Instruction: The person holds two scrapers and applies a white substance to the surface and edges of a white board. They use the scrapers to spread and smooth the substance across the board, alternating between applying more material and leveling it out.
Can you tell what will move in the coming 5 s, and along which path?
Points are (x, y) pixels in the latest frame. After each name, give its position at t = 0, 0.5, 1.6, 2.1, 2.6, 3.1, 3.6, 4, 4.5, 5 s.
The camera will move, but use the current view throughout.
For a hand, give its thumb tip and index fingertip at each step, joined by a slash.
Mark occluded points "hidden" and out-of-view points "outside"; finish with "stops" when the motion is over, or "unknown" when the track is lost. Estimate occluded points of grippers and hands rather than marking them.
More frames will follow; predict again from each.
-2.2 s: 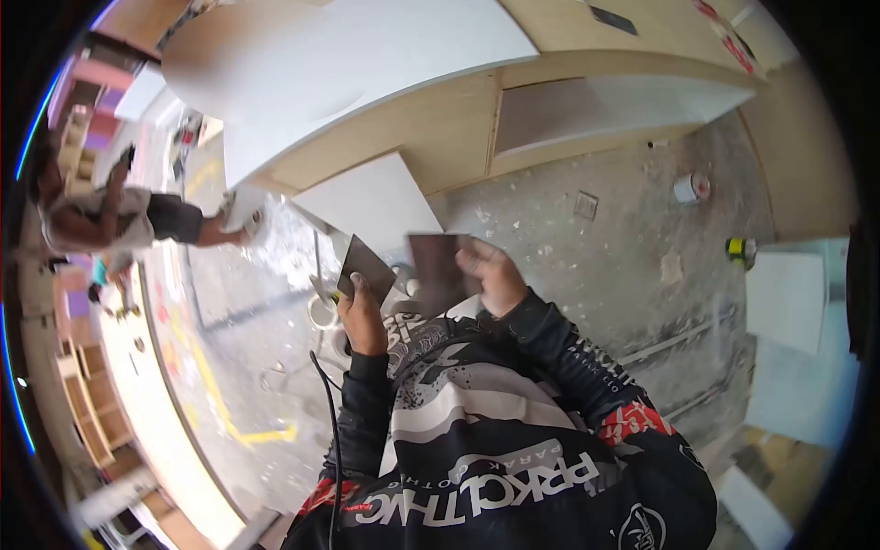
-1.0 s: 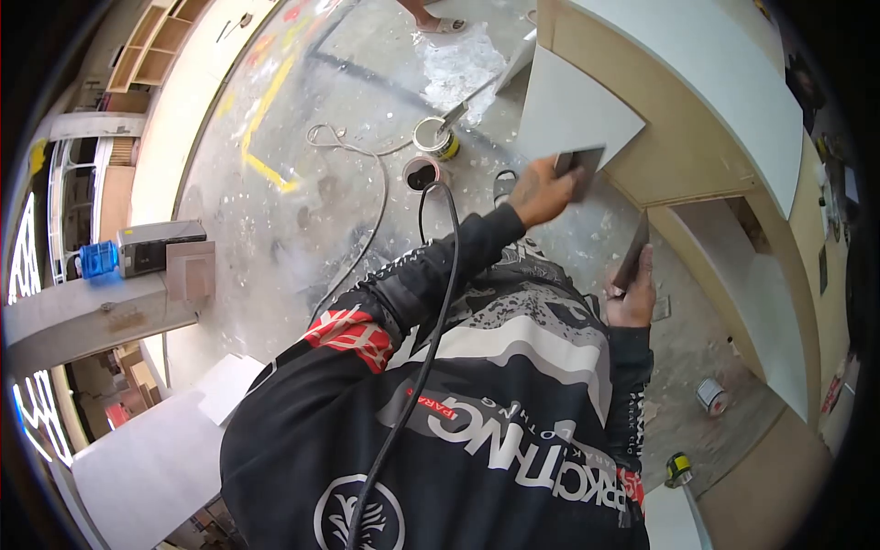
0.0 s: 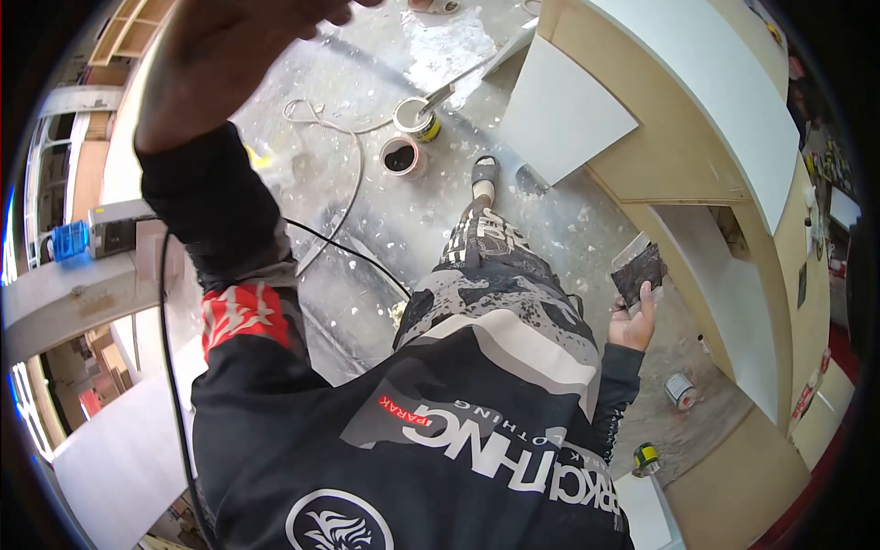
metal scraper: (633, 261) (623, 241) (624, 280) (623, 262) (615, 263) (623, 253) (634, 249) (648, 266) (639, 296) (640, 299)
metal scraper: (639, 275) (633, 253) (629, 294) (630, 278) (623, 275) (631, 264) (628, 261) (646, 280) (631, 311) (631, 312)
right hand: (648, 284)/(652, 276) (642, 262)/(648, 252) (633, 300)/(639, 295) (636, 287)/(643, 284) (632, 285)/(639, 281) (638, 267)/(643, 264) (633, 266)/(635, 264) (651, 287)/(655, 283) (635, 315)/(638, 313) (635, 315)/(638, 313)

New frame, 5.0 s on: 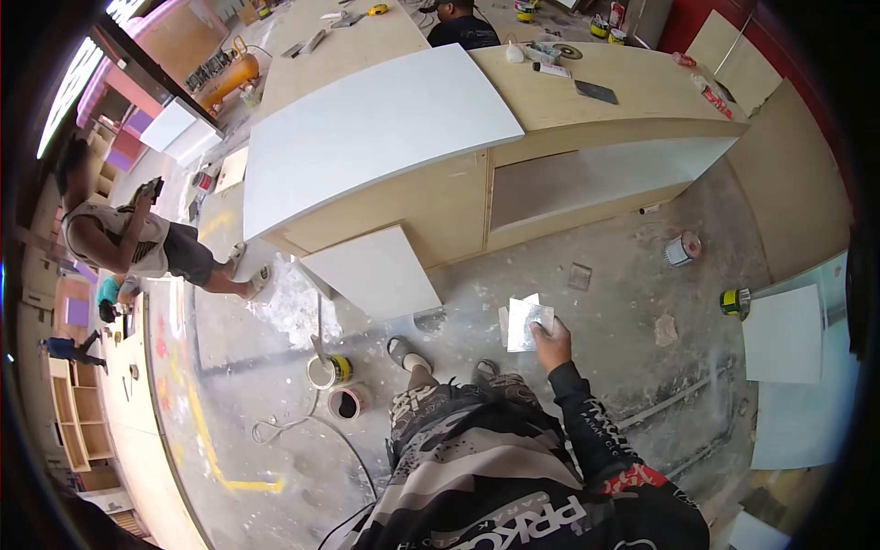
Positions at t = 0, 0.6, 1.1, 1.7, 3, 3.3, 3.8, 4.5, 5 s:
metal scraper: (523, 313) (510, 317) (512, 315) (510, 328) (377, 321) (318, 312) (304, 318) (324, 294) (340, 316)
metal scraper: (529, 327) (519, 327) (521, 327) (520, 338) (412, 309) (361, 292) (308, 306) (343, 273) (397, 239)
left hand: (361, 466)/(351, 457) (361, 474)/(354, 467) (297, 458)/(290, 447) unknown
right hand: (533, 325)/(536, 319) (525, 325)/(527, 317) (527, 324)/(529, 317) (524, 335)/(527, 328) (422, 307)/(421, 298) (369, 278)/(365, 276) (310, 293)/(307, 288) (342, 259)/(342, 251) (398, 225)/(396, 221)

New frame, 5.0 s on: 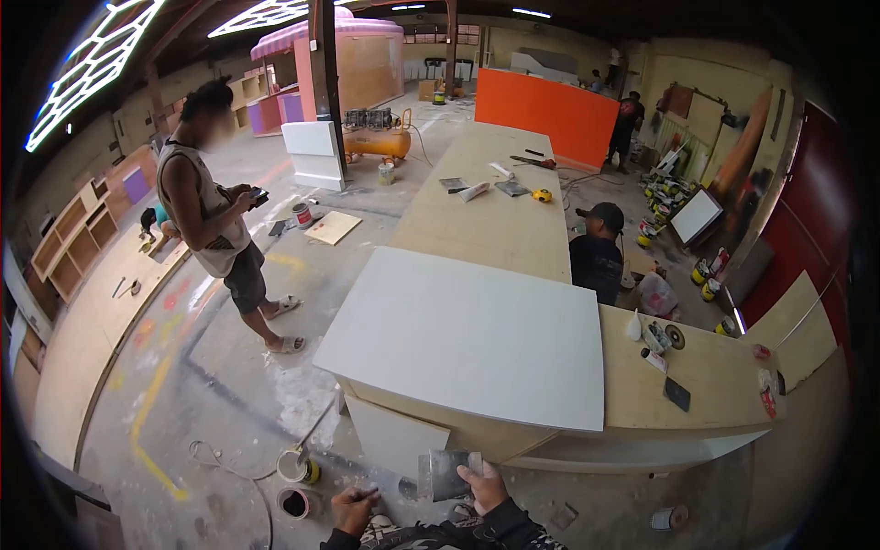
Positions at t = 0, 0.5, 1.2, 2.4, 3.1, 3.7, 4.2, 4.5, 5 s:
metal scraper: (363, 495) (386, 533) (410, 520) (401, 487) (370, 502) (322, 525) (299, 533) (288, 536) (291, 526)
metal scraper: (452, 474) (438, 489) (476, 486) (458, 476) (449, 488) (353, 513) hidden hidden hidden
long wooden stirring stick: (303, 455) (303, 455) (303, 455) (303, 455) (303, 455) (303, 455) (303, 455) (303, 455) (261, 456)
left hand: (373, 493)/(373, 494) (394, 531)/(392, 535) (424, 520)/(424, 517) (389, 496)/(401, 497) (381, 514)/(374, 500) (314, 525)/(318, 526) (279, 519)/(283, 521) (288, 537)/(293, 537) (289, 525)/(295, 526)
right hand: (461, 467)/(460, 457) (444, 479)/(440, 463) (484, 478)/(481, 463) (469, 487)/(465, 484) (454, 475)/(450, 477) (347, 500)/(341, 503) (333, 452)/(343, 449) (304, 434)/(313, 432) (258, 445)/(259, 440)

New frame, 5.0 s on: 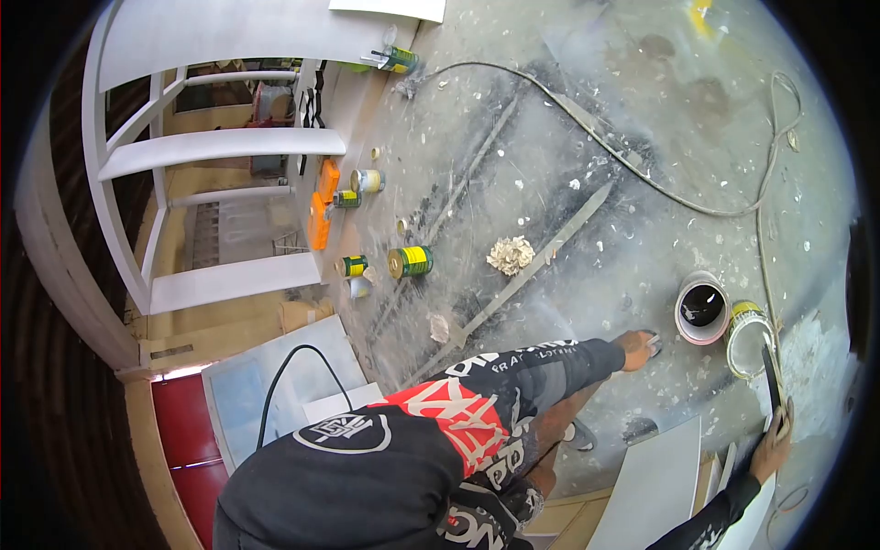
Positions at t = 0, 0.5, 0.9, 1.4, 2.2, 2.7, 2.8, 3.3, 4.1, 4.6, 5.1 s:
metal scraper: (653, 344) (690, 310) (720, 347) (738, 365) (751, 380) hidden hidden hidden outside hidden hidden
metal scraper: hidden hidden (706, 543) (697, 521) (683, 490) outside outside outside outside hidden hidden
long wooden stirring stick: (773, 382) (768, 388) (773, 461) outside (744, 440) (708, 454) (708, 454) (708, 454) (708, 454) hidden hidden
left hand: (653, 349)/(651, 347) (671, 324)/(674, 317) (724, 344)/(721, 339) (742, 363)/(741, 353) (746, 388)/(754, 374) unknown
right hand: (781, 411)/(790, 401) (778, 422)/(785, 419) (766, 503)/(778, 495) unknown

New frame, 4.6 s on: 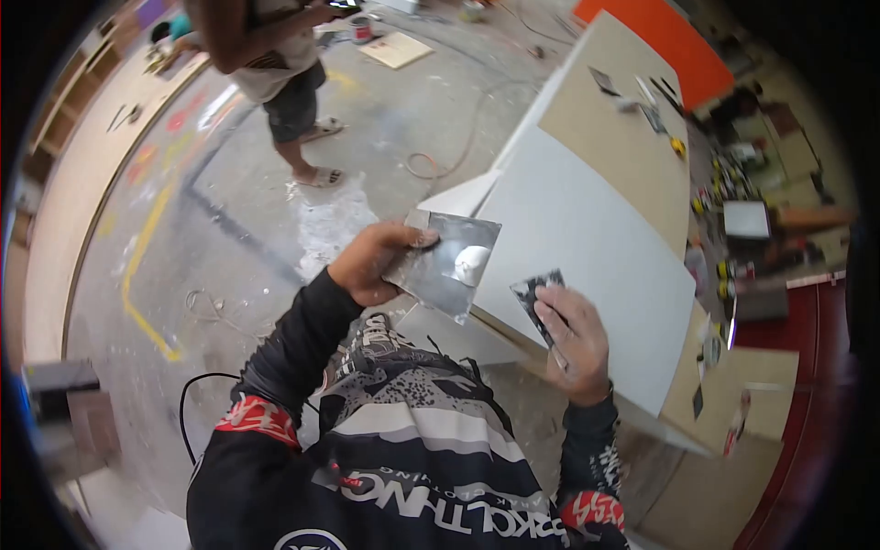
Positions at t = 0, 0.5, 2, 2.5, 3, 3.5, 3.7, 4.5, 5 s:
metal scraper: (447, 263) (433, 206) (358, 233) (386, 239) (416, 248) (417, 269) (416, 281) (421, 202) (382, 260)
metal scraper: (542, 305) (481, 235) (552, 138) (541, 159) (502, 226) (453, 285) (445, 301) (480, 260) (563, 145)
left hand: (431, 234)/(447, 234) (431, 176)/(440, 185) (345, 216)/(359, 220) (374, 227)/(385, 230) (409, 234)/(418, 239) (411, 252)/(418, 259) (409, 266)/(416, 273) (399, 181)/(421, 183) (358, 242)/(375, 247)
right hand: (556, 334)/(540, 306) (501, 266)/(475, 249) (561, 146)/(549, 130) (550, 168)/(533, 156) (519, 239)/(507, 223) (466, 306)/(461, 276) (461, 325)/(455, 295) (493, 286)/(470, 241) (568, 157)/(563, 139)

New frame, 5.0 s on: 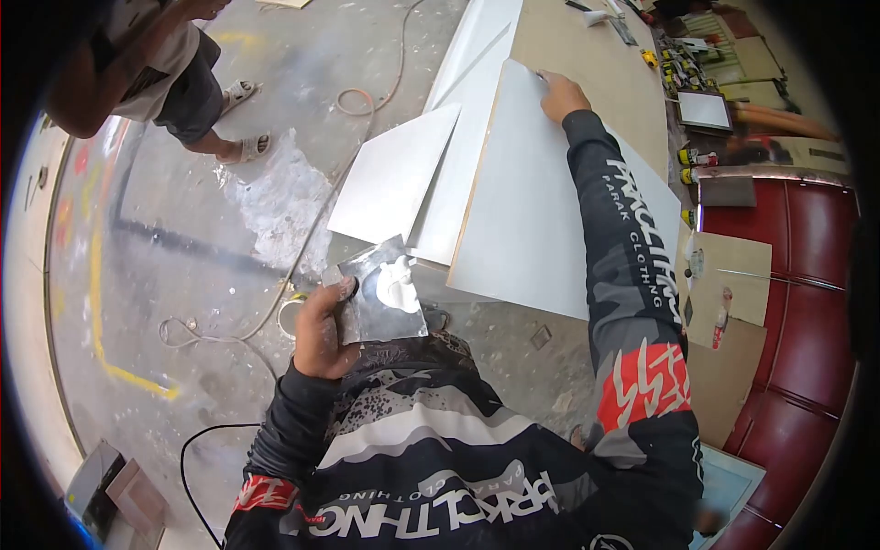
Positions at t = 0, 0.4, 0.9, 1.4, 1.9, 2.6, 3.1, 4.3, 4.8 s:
metal scraper: (381, 291) (374, 261) (421, 256) (433, 265) (362, 235) (360, 264) (387, 269) (466, 271) (385, 216)
metal scraper: (542, 78) (525, 153) (464, 331) (503, 290) (571, 110) (555, 86) (549, 104) (529, 302) (567, 102)
left hand: (345, 279)/(366, 276) (335, 251)/(357, 247) (392, 237)/(413, 233) (427, 221)/(436, 227) (337, 214)/(361, 206) (336, 247)/(356, 240) (366, 250)/(385, 245) (452, 306)/(449, 253) (342, 199)/(374, 186)
right hand: (550, 93)/(540, 71) (544, 168)/(526, 146) (498, 356)/(491, 339) (520, 318)/(495, 301) (584, 124)/(567, 101) (566, 95)/(553, 77) (570, 116)/(550, 96) (529, 337)/(537, 311) (580, 120)/(571, 95)

